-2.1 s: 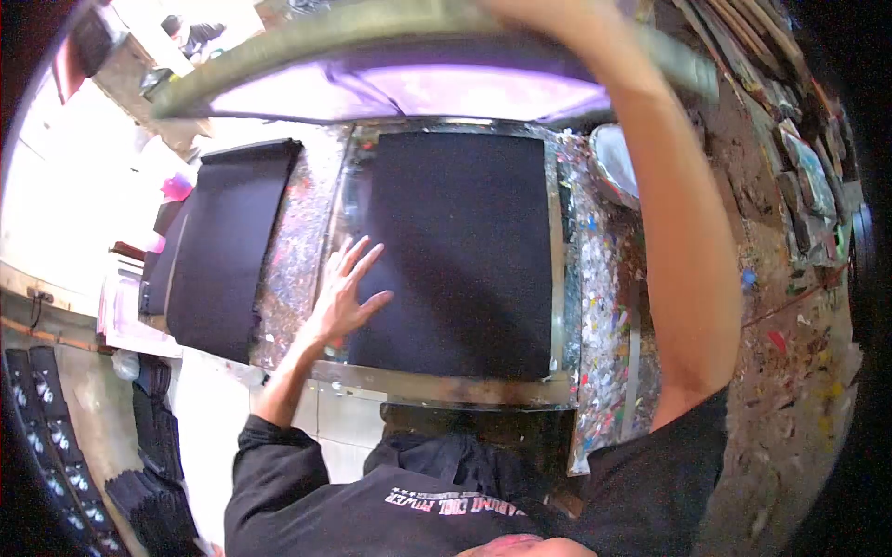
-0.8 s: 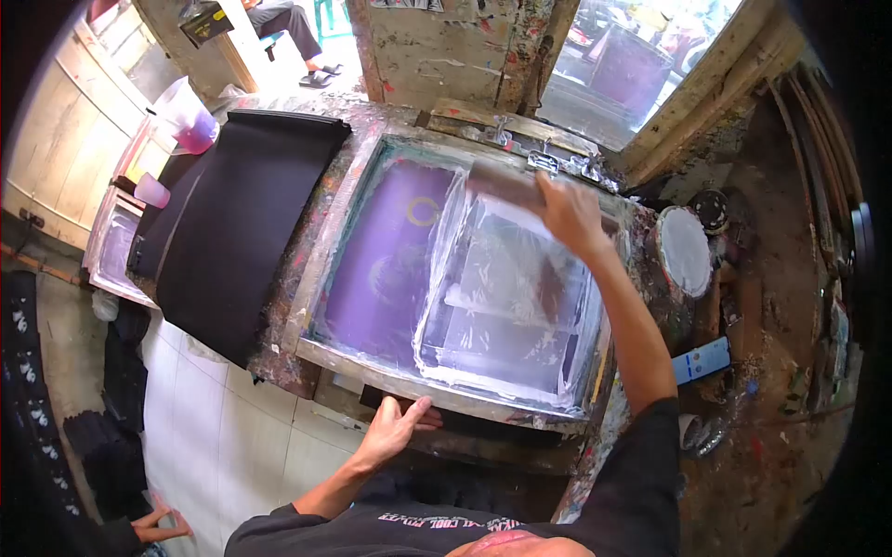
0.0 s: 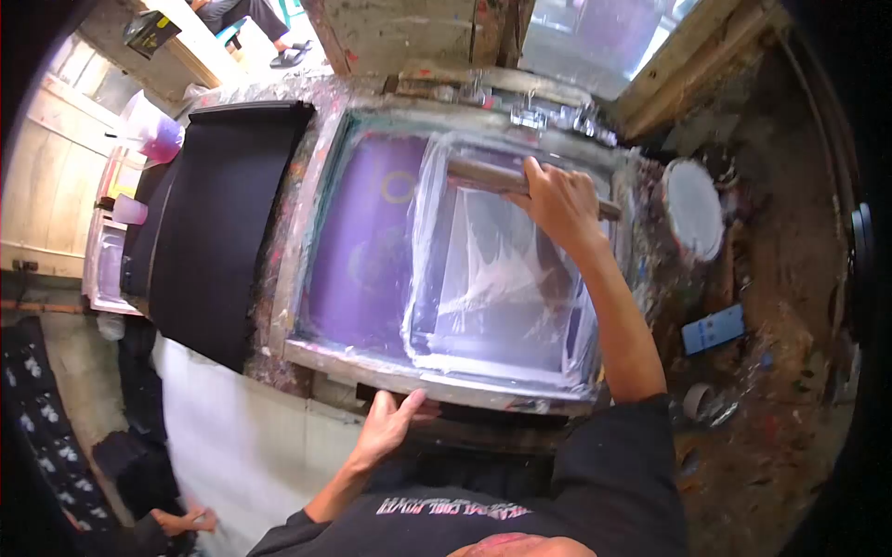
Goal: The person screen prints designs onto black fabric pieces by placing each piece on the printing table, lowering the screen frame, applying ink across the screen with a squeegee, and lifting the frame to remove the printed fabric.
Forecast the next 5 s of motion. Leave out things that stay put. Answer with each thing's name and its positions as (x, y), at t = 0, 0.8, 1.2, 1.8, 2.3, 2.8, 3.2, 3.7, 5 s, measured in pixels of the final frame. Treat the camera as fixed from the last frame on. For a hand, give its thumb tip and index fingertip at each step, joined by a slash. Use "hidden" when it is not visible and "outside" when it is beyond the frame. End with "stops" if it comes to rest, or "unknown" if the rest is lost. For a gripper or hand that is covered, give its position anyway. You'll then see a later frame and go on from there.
wooden screen frame with purple mesh: (449, 258) (525, 306) (544, 72) (502, 55) (629, 60) (520, 302) (451, 265) (461, 258) (547, 47)
wooden squeegee: (532, 189) (665, 215) hidden hidden hidden (527, 378) (533, 289) (528, 275) hidden
black fabric piece: (481, 418) (481, 418) (485, 278) (183, 327) (208, 395) (208, 395) hidden hidden hidden
black fabric piece: hidden hidden hidden (489, 417) (489, 417) (489, 417) (489, 417) (489, 417) (377, 271)
left hand: (421, 388)/(428, 397) (410, 267)/(403, 247) (435, 144)/(434, 127) (122, 318)/(95, 322) unknown
right hand: (506, 195)/(532, 181) (641, 258)/(737, 209) unknown

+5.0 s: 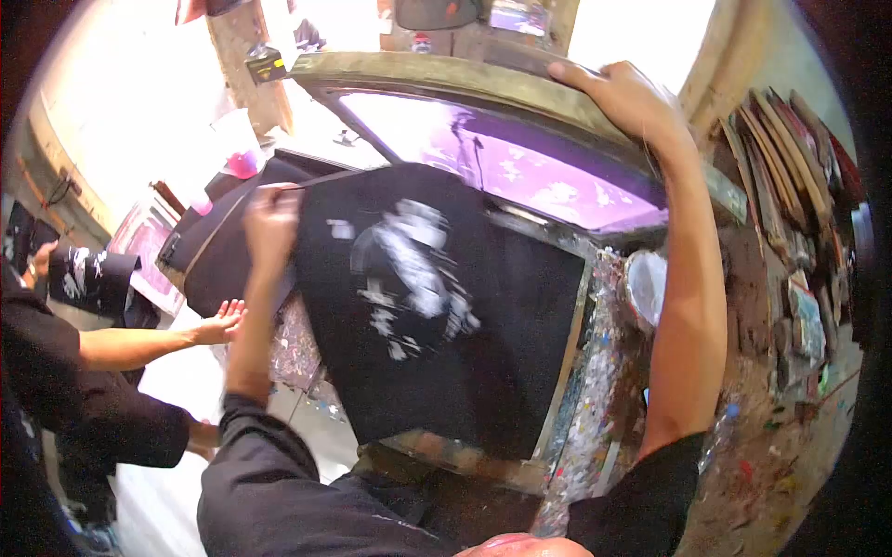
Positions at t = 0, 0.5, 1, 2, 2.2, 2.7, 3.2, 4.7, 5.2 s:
wooden screen frame with purple mesh: (509, 150) (510, 155) (511, 160) (454, 297) (453, 299) (471, 303) (515, 158) (537, 149) (462, 279)
wooden squeegee: (557, 67) hidden hidden (530, 233) (516, 281) (496, 378) (563, 90) hidden (511, 324)
black fabric piece: (397, 292) (264, 263) (264, 263) hidden hidden hidden hidden hidden hidden
black fabric piece: (527, 341) (527, 341) (527, 341) (527, 341) (527, 341) (527, 341) (477, 333) (253, 256) (253, 256)

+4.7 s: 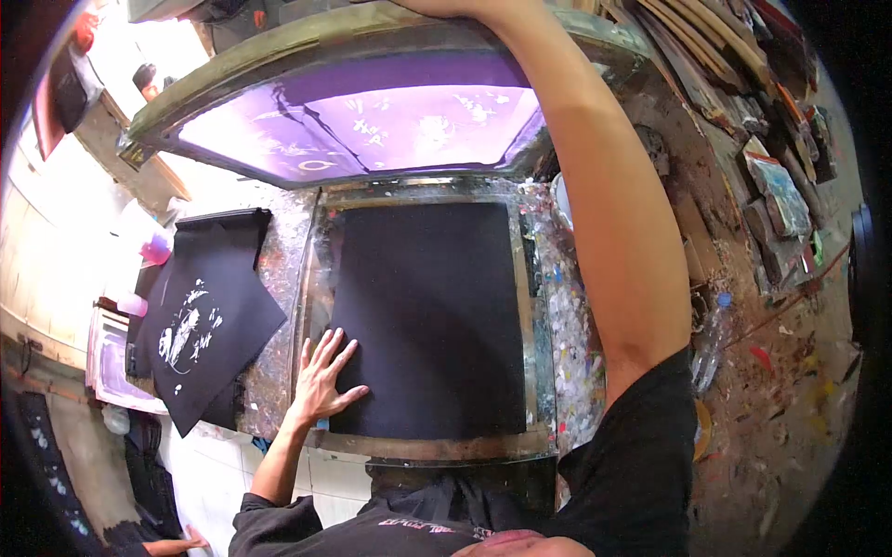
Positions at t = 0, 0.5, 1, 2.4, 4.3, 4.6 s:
wooden screen frame with purple mesh: (376, 123) (348, 301) (378, 305) (380, 310) hidden (358, 149)
wooden squeegee: hidden (412, 333) (429, 296) (436, 385) hidden hidden
left hand: (367, 390)/(353, 342) (246, 371)/(246, 358) (302, 409)/(298, 395) (276, 406)/(280, 400) unknown
right hand: outside (374, 346)/(418, 302) (424, 293)/(423, 286) (409, 402)/(445, 378) unknown

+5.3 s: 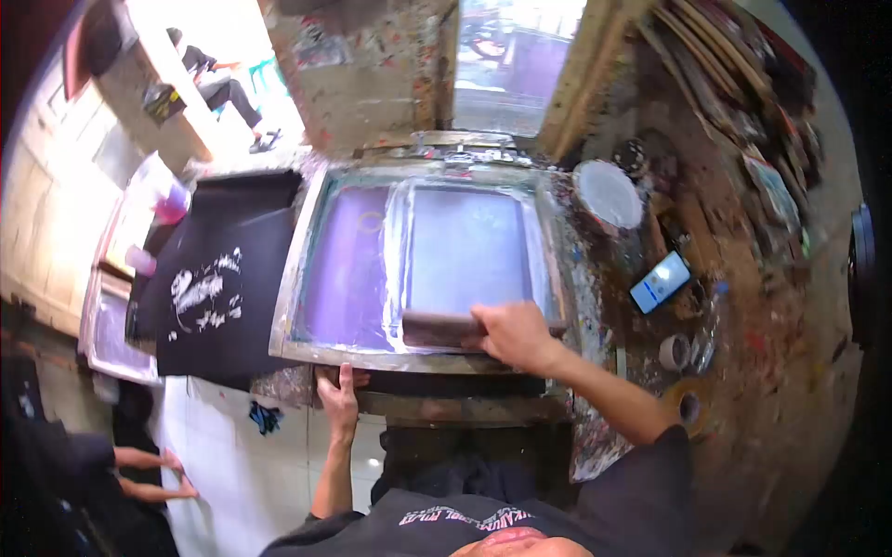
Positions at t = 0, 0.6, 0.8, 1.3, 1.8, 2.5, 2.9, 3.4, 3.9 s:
wooden screen frame with purple mesh: (425, 265) (408, 267) (409, 264) (420, 265) (382, 180) (415, 86) (413, 83) (410, 90) (435, 81)
wooden squeegee: (482, 330) (460, 259) (464, 174) (473, 342) (482, 118) hidden hidden hidden hidden
black fabric piece: (453, 386) (453, 386) (453, 386) (453, 386) (453, 386) (242, 289) (182, 287) (187, 284) hidden
left hand: (345, 364)/(339, 361) (346, 362)/(345, 368) (347, 363)/(346, 367) (345, 360)/(341, 362) (335, 217)/(296, 197) (179, 350)/(175, 350) (214, 310)/(218, 306) (232, 270)/(236, 278) (224, 247)/(222, 246)
right hand: (477, 333)/(482, 323) (458, 263)/(472, 244) (451, 179)/(466, 169) (476, 341)/(476, 338) (456, 127)/(522, 105) outside outside outside outside

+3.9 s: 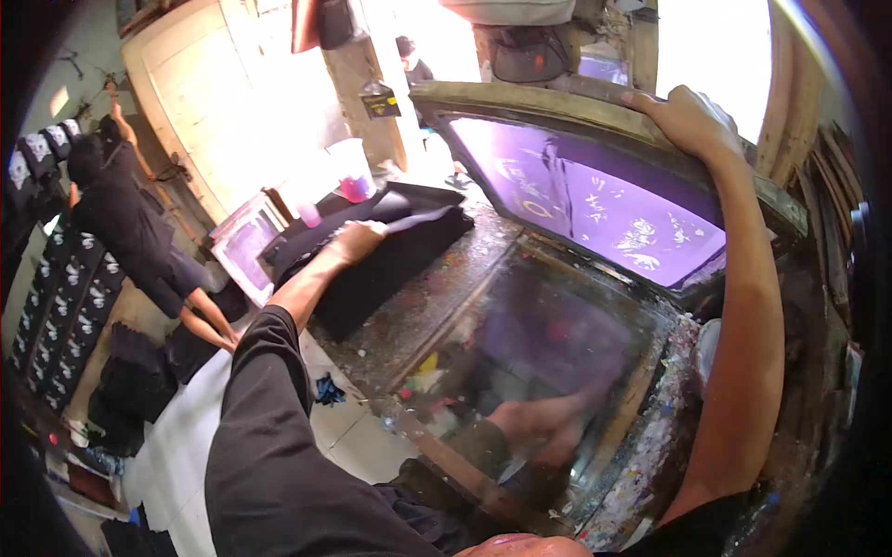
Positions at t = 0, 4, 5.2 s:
wooden screen frame with purple mesh: (592, 188) hidden (524, 344)

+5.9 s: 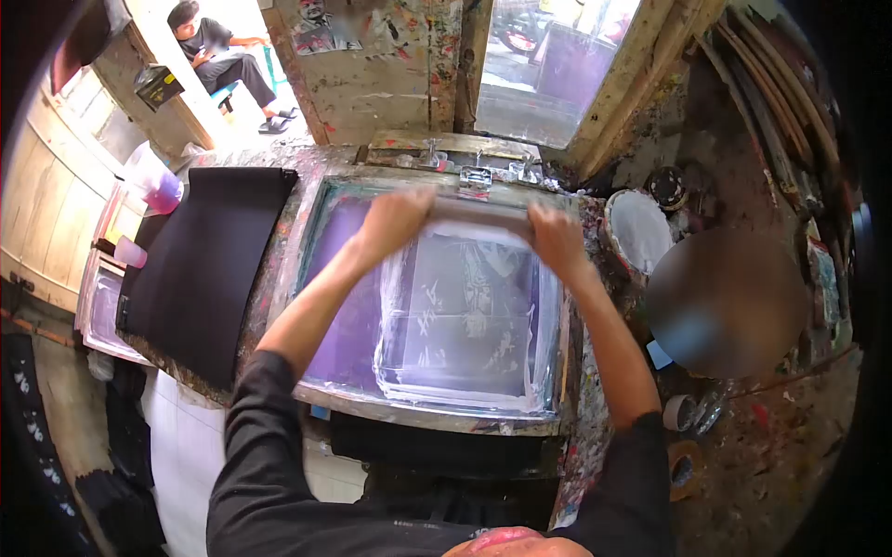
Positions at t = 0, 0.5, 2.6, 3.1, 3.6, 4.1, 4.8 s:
wooden squeegee: (481, 217) (467, 383) hidden (470, 380) (491, 228) (496, 193) (478, 208)
left hand: (431, 224)/(423, 210) (416, 380)/(404, 362) unknown
right hand: (516, 235)/(535, 223) (529, 384)/(532, 379) unknown

